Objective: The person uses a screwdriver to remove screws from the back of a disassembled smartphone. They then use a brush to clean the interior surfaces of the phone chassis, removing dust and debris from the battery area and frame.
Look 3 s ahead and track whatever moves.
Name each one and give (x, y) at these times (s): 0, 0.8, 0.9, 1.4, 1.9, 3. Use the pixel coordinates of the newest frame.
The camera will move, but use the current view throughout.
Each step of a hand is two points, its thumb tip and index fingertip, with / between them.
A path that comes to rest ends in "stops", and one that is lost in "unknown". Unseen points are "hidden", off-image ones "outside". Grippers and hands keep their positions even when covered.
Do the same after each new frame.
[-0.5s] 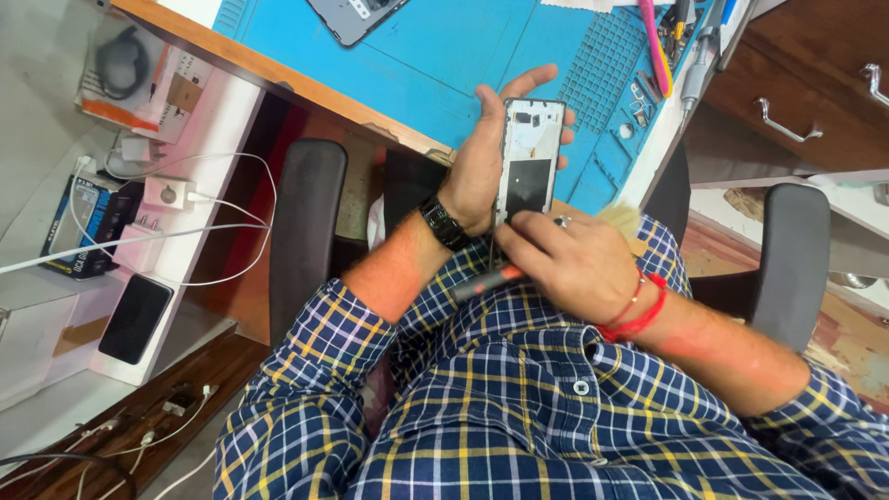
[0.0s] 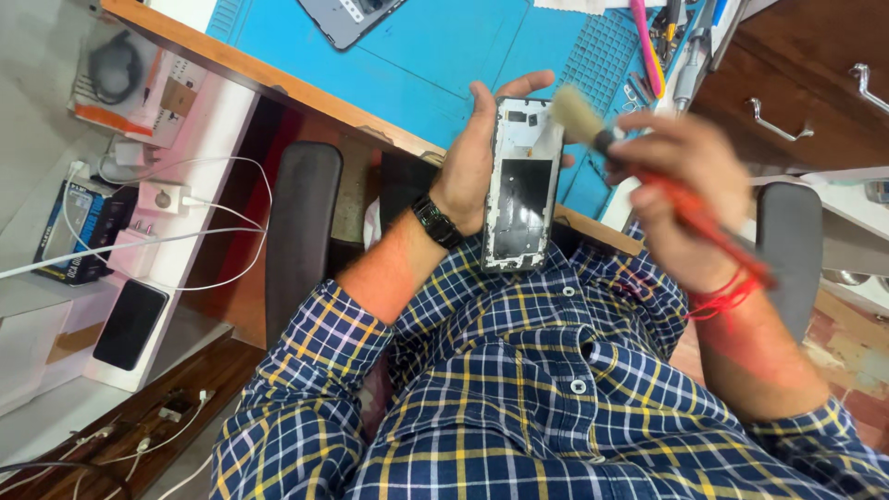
red-handled cleaning brush: (664, 189) (710, 215) (709, 217) (642, 232) (687, 172) (621, 113)
left hand: (468, 84)/(552, 77) (462, 75)/(539, 84) (464, 74)/(543, 86) (490, 82)/(576, 93) (495, 82)/(578, 97) (477, 78)/(556, 86)
right hand: (640, 195)/(622, 165) (665, 218)/(623, 223) (654, 220)/(627, 213) (553, 240)/(561, 193) (625, 157)/(629, 144) (683, 140)/(742, 77)

